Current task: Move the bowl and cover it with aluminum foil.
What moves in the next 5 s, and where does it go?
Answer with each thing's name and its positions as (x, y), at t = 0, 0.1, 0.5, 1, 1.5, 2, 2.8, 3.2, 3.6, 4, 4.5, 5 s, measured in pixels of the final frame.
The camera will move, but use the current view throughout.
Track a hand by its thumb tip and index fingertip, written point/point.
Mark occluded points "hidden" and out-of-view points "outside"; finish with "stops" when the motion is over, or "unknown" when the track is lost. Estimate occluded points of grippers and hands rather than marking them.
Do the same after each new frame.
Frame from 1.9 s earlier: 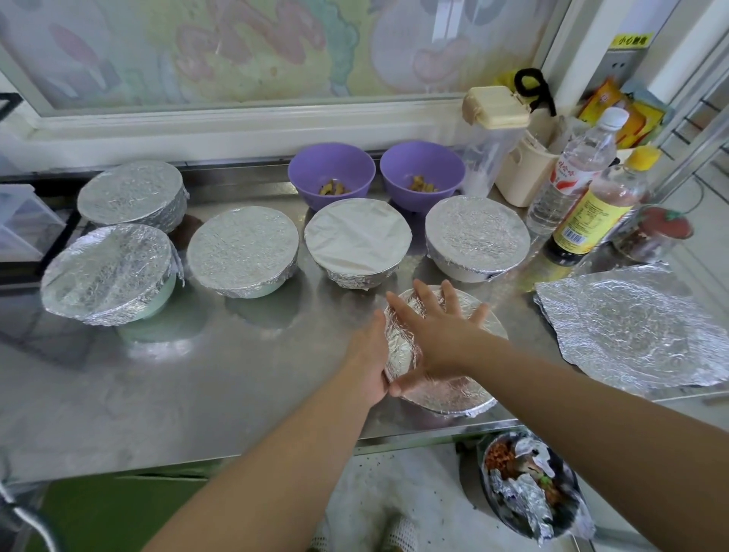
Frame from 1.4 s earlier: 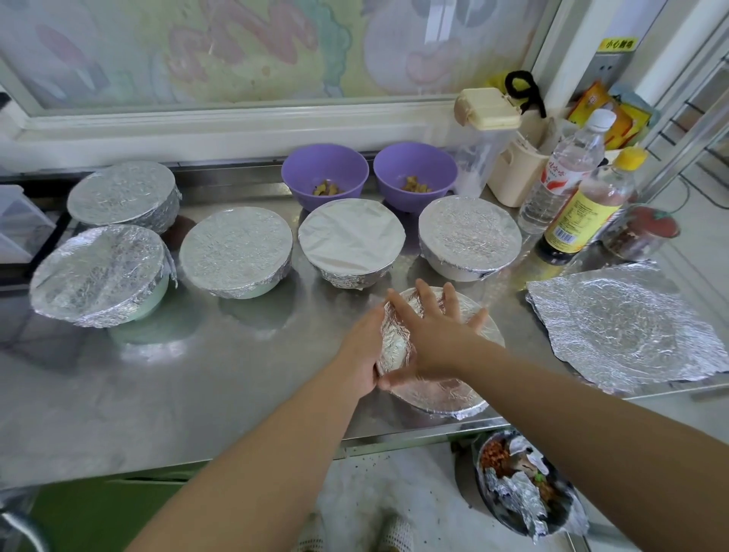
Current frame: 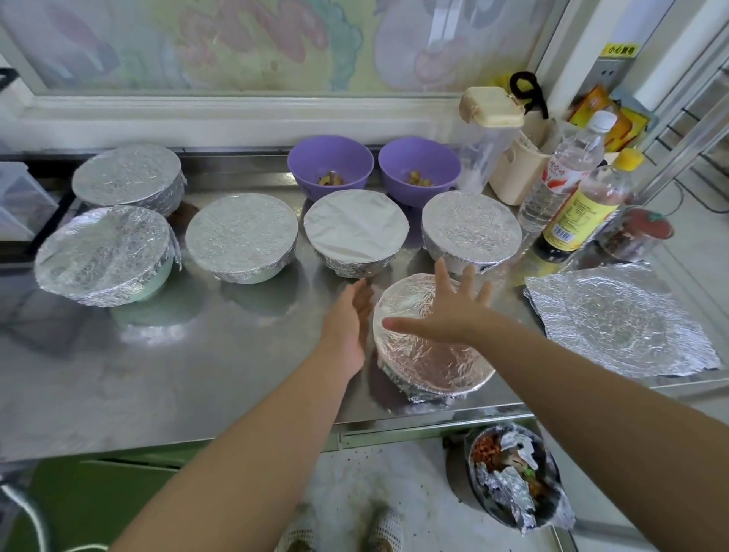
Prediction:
left hand: (356, 288)/(371, 286) (353, 312)/(363, 311) (382, 377)/(385, 357) (389, 373)/(391, 362) (379, 359)/(374, 352) (369, 344)/(367, 331) (374, 378)/(375, 364) (373, 371)/(373, 366) (362, 362)/(370, 360) (366, 341)/(378, 350) (363, 317)/(372, 314) (388, 390)/(373, 352)
right hand: (380, 329)/(438, 260) (386, 353)/(412, 260) (390, 380)/(391, 283) (391, 378)/(392, 282) (391, 378)/(390, 282) (373, 365)/(400, 278) (381, 390)/(379, 287) (380, 388)/(380, 286) (379, 387)/(380, 286) (376, 388)/(380, 285) (365, 351)/(411, 277) (377, 385)/(380, 287)

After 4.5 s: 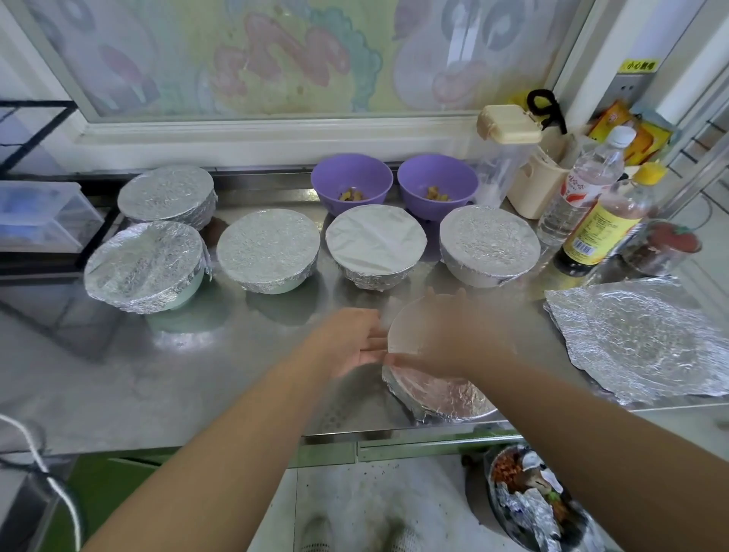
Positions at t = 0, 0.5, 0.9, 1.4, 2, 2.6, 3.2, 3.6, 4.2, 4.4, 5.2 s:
left hand: (381, 327)/(390, 324) (405, 400)/(390, 362) (399, 403)/(381, 371) (396, 408)/(390, 385) (390, 374)/(385, 369) (393, 353)/(414, 347) (393, 313)/(419, 331) (392, 309)/(423, 338) (401, 288)/(433, 323) (381, 281)/(402, 301) (391, 392)/(394, 381)
right hand: (383, 360)/(429, 289) (394, 394)/(398, 298) (393, 393)/(399, 298) (393, 393)/(398, 299) (392, 393)/(399, 298) (390, 393)/(399, 298) (390, 395)/(399, 297) (390, 394)/(399, 297) (386, 391)/(400, 298) (380, 375)/(412, 294) (398, 401)/(398, 302)

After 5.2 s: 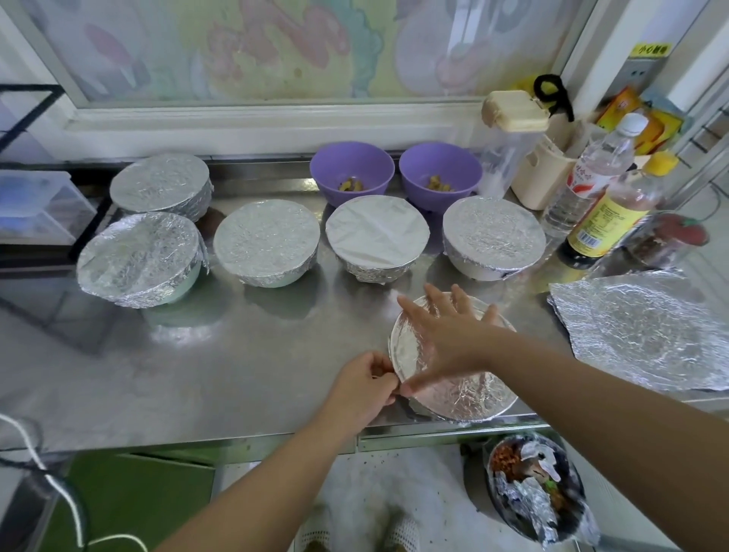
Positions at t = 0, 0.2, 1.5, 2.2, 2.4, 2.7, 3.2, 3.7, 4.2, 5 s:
left hand: (394, 388)/(397, 377) (398, 386)/(400, 371) (384, 334)/(395, 307) (397, 388)/(408, 366) (398, 351)/(397, 346) (398, 340)/(414, 347) (405, 314)/(425, 317) (372, 299)/(389, 296) (383, 334)/(417, 322) (369, 302)/(393, 302)
right hand: (401, 398)/(400, 297) (402, 397)/(402, 295) (383, 358)/(434, 287) (403, 404)/(407, 300) (400, 402)/(409, 299) (400, 402)/(408, 298) (390, 384)/(417, 293) (400, 374)/(430, 279) (401, 392)/(416, 292) (387, 367)/(437, 290)

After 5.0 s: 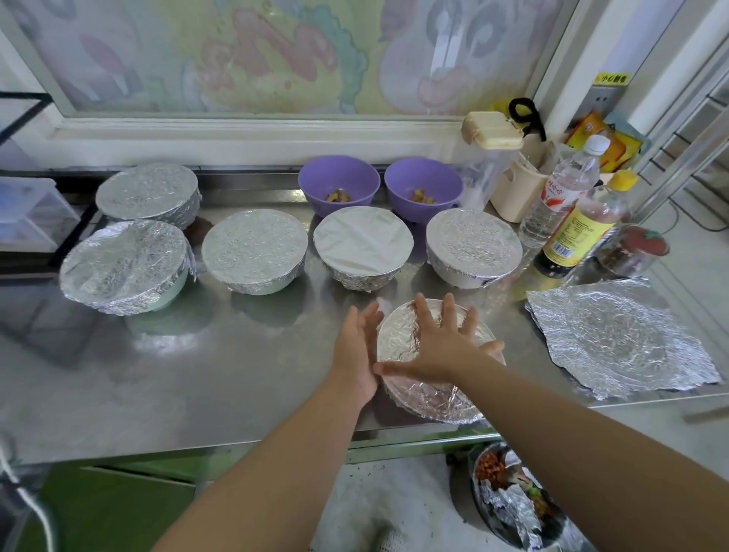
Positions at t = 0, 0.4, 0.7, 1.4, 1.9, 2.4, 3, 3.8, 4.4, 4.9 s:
foil-covered bowl: (440, 361) (439, 361) (437, 358) (433, 359) (434, 359) (431, 358) (433, 356) (248, 148) (253, 196) (253, 191)
left hand: (355, 308)/(379, 308) (378, 333)/(408, 326) (371, 328)/(401, 317) (367, 383)/(372, 383) (379, 373)/(387, 370) (372, 362)/(376, 370) (392, 315)/(399, 309) (209, 154)/(210, 141) (228, 189)/(214, 190) (233, 189)/(222, 184)
right hand: (373, 370)/(421, 297) (388, 387)/(412, 301) (385, 377)/(414, 297) (380, 375)/(420, 297) (385, 359)/(425, 297) (385, 356)/(428, 301) (470, 348)/(468, 358) (261, 107)/(282, 114) (252, 169)/(272, 162) (306, 175)/(310, 181)

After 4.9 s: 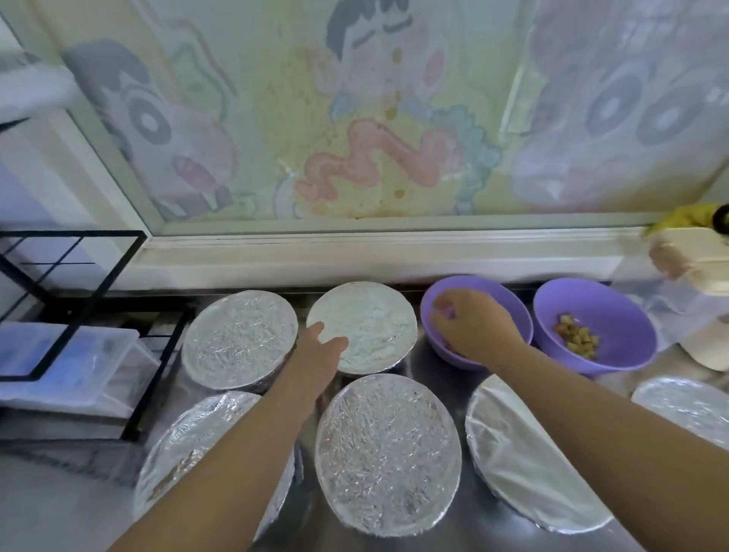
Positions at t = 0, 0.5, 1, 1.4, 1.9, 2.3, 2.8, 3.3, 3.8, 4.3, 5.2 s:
purple bowl with food pieces: (476, 320) (475, 319) (612, 371) outside outside outside stops
left hand: (345, 338)/(326, 320) (414, 378)/(414, 350) (538, 353)/(531, 338) outside outside outside outside outside outside outside outside
right hand: (433, 313)/(433, 314) (477, 347)/(463, 341) (680, 435)/(682, 445) outside outside outside outside outside outside outside outside

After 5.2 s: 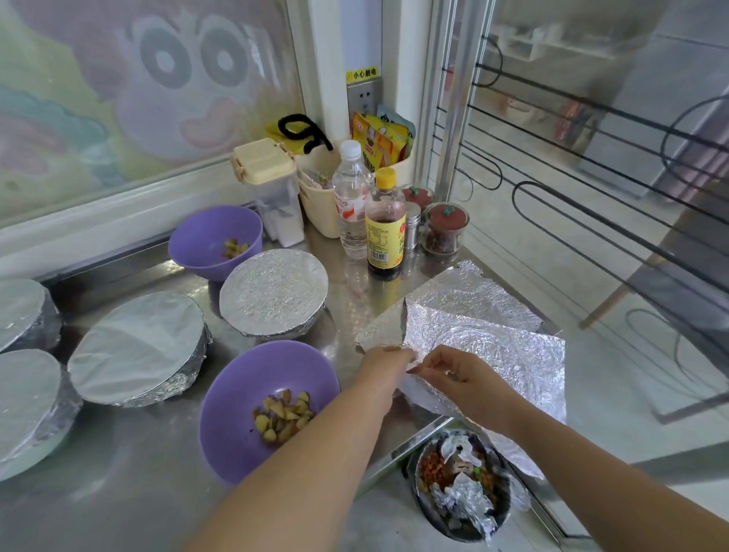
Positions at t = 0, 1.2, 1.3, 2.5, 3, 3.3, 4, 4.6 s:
aluminum foil sheet: (484, 376) (291, 416) (291, 417) (275, 454) (259, 460) (257, 471) (253, 464) (258, 463)
aluminum foil sheet: hidden (463, 312) (463, 313) (439, 329) stops
left hand: (417, 358)/(407, 362) (203, 452)/(201, 453) (205, 456)/(202, 455) (204, 482)/(199, 473) (268, 428)/(268, 377) (283, 467)/(258, 397) (300, 539)/(269, 417) (272, 445)/(271, 391)
right hand: (419, 374)/(422, 383) (415, 357)/(412, 323) (413, 332)/(413, 310) (314, 403)/(350, 383) (272, 469)/(266, 406) (268, 501)/(278, 395) (283, 547)/(281, 402) (261, 441)/(259, 380)

